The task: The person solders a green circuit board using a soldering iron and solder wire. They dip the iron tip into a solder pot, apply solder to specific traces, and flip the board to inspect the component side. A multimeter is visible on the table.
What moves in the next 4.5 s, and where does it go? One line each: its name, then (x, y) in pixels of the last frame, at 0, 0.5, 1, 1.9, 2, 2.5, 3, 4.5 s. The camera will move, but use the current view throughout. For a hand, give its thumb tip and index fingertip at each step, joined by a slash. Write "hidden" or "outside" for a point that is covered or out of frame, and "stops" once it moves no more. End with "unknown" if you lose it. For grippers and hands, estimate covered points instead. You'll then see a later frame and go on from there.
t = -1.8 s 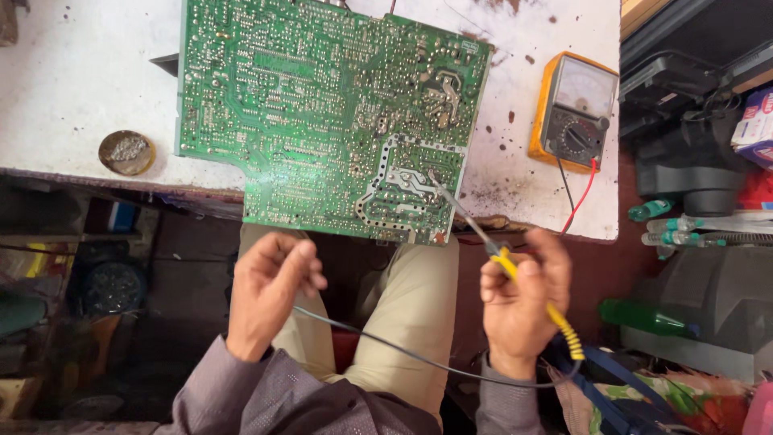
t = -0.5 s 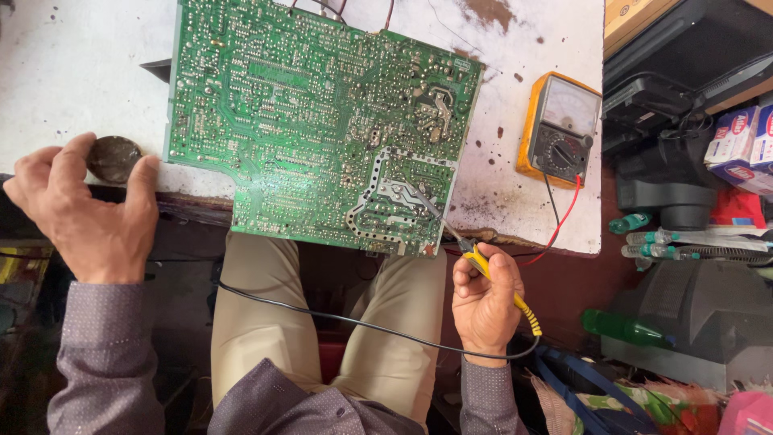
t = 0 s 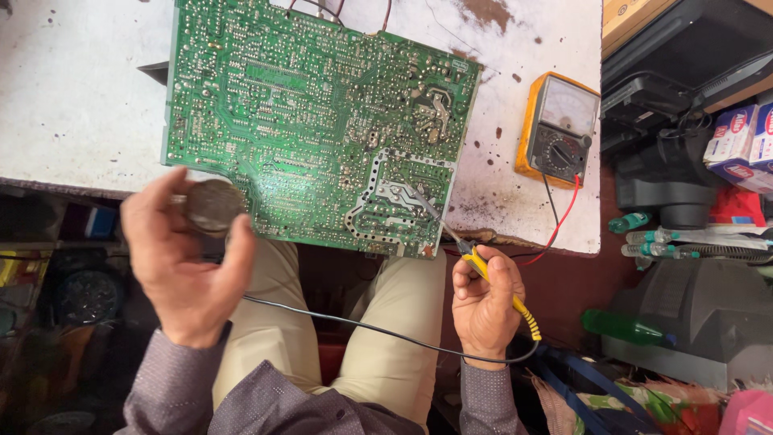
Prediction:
yellow-handled soldering iron: (475, 257) (475, 257) (516, 278) (462, 293) (460, 289) (492, 275) (481, 253) (438, 274)
small round flux tin: (214, 205) (299, 225) (368, 231) (379, 221) (379, 221) (373, 219) (369, 222) (116, 140)
left hand: (242, 219)/(181, 174) (313, 250)/(292, 194) (372, 266)/(361, 204) (390, 247)/(379, 194) (389, 248)/(378, 194) (387, 243)/(370, 194) (384, 248)/(365, 198) (139, 174)/(97, 149)
right hand: (501, 261)/(484, 252) (499, 257)/(481, 249) (543, 287)/(525, 272) (478, 306)/(477, 292) (473, 301)/(472, 287) (515, 285)/(508, 274) (505, 254)/(492, 248) (430, 287)/(432, 265)

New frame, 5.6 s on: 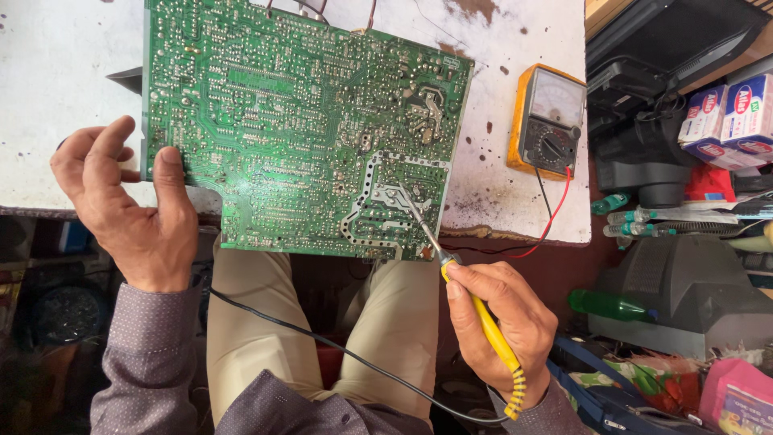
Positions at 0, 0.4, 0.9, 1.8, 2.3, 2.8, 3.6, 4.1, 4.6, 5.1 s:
yellow-handled soldering iron: (451, 268) (450, 268) (441, 276) (472, 278) (513, 265) (545, 274) (486, 248) (479, 246) (477, 249) (475, 254)
small round flux tin: (68, 144) (68, 144) (68, 144) (68, 144) (74, 148) (78, 150) (296, 215) (232, 203) (137, 106) (139, 113)
right hand: (455, 278)/(457, 264) (455, 279)/(457, 266) (433, 292)/(435, 270) (474, 295)/(480, 278) (535, 272)/(525, 262) (569, 281)/(557, 270) (506, 252)/(500, 241) (500, 250)/(492, 242) (499, 247)/(486, 241) (490, 262)/(485, 251)

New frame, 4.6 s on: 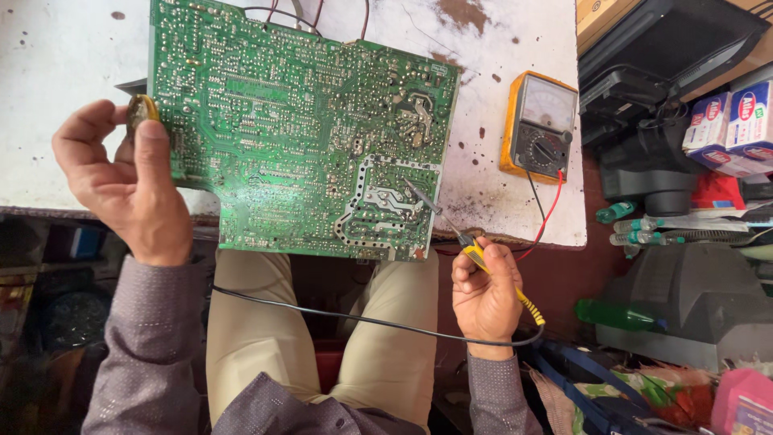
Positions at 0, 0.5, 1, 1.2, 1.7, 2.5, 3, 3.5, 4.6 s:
yellow-handled soldering iron: (473, 253) (470, 257) (519, 278) (514, 276) (470, 291) (487, 272) (480, 255) (474, 254) (435, 270)
small round flux tin: (143, 115) (144, 121) (83, 150) (133, 174) (354, 214) (313, 210) (101, 156) (138, 126) (131, 114)
left hand: (146, 125)/(107, 117) (155, 128)/(113, 123) (115, 155)/(54, 143) (164, 185)/(97, 157) (367, 238)/(343, 190) (335, 230)/(295, 187) (141, 171)/(69, 149) (148, 136)/(107, 110) (155, 123)/(100, 101)
right hand: (495, 250)/(482, 245) (485, 265)/(480, 254) (535, 276)/(523, 270) (532, 276)/(520, 269) (490, 299)/(485, 286) (504, 281)/(500, 269) (502, 259)/(492, 252) (497, 254)/(485, 249) (438, 278)/(444, 267)

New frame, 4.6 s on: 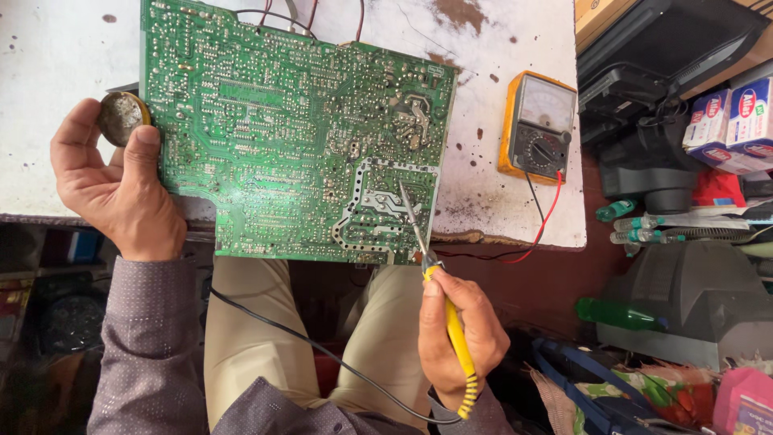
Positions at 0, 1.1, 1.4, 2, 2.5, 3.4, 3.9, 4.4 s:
yellow-handled soldering iron: (434, 274) (501, 264) (484, 256) (475, 261) stops
left hand: (148, 127)/(92, 105) (133, 138)/(89, 112) (137, 137)/(92, 113) (145, 133)/(108, 102) (132, 133)/(92, 104) (127, 138)/(79, 113) (135, 136)/(86, 114) (134, 135)/(84, 114)
right hand: (436, 282)/(443, 271) (522, 270)/(512, 261) (505, 260)/(494, 252) (494, 262)/(481, 255) (495, 281)/(493, 269) (501, 267)/(493, 260) (500, 264)/(490, 258) (495, 266)/(488, 259)

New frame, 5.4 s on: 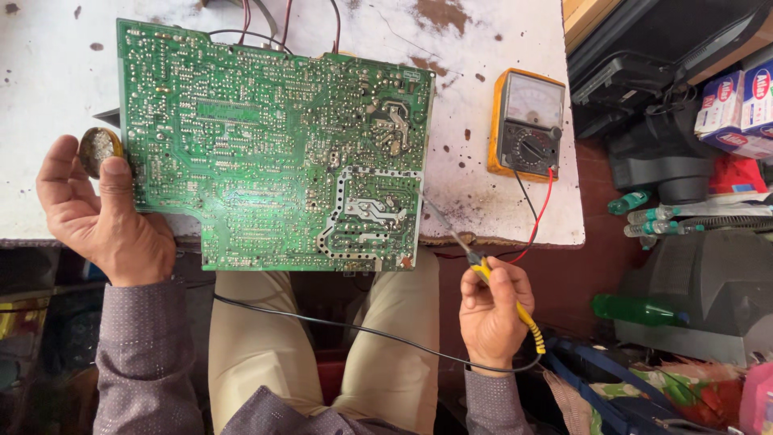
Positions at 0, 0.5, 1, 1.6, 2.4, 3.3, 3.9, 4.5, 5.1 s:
yellow-handled soldering iron: (482, 268) (469, 263) (466, 275) (485, 276) (431, 282) (459, 275) (448, 271) (467, 284) (475, 272)
left hand: (116, 159)/(66, 140) (120, 159)/(71, 140) (116, 160)/(62, 140) (124, 158)/(72, 139) (133, 166)/(68, 148) (134, 159)/(69, 142) stops
right hand: (502, 274)/(493, 264) (489, 266)/(480, 259) (480, 286)/(481, 277) (500, 286)/(498, 274) (435, 292)/(440, 279) (469, 286)/(470, 272) (455, 280)/(458, 267) (477, 293)/(476, 279) (499, 273)/(487, 265)

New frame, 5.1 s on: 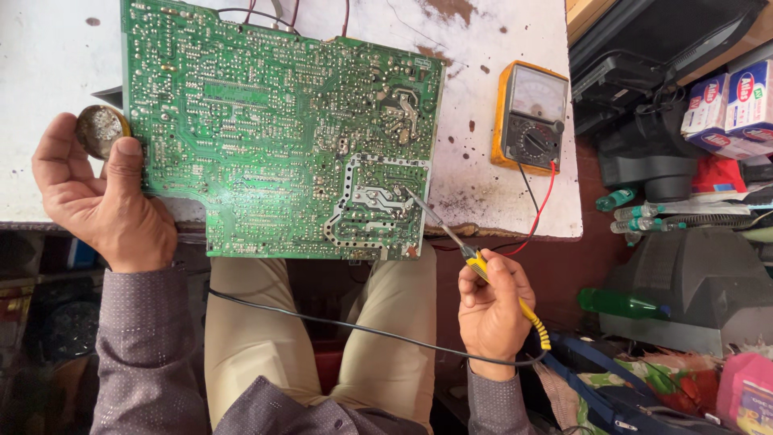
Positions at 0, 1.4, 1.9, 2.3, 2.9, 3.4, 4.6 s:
yellow-handled soldering iron: (476, 262) (479, 267) (496, 268) (472, 262) (459, 269) (499, 265) (482, 269)
small round flux tin: (103, 130) (102, 131) (99, 130) (98, 132) (99, 133) (108, 161) (264, 197)
left hand: (129, 137)/(65, 116) (129, 137)/(69, 118) (126, 138)/(67, 118) (125, 140)/(64, 119) (125, 141)/(65, 122) (159, 160)/(67, 146) (296, 211)/(244, 176)
right hand: (499, 263)/(487, 256) (500, 275)/(492, 265) (516, 271)/(504, 262) (491, 267)/(483, 257) (471, 279)/(470, 269) (522, 265)/(508, 259) (501, 275)/(494, 264)

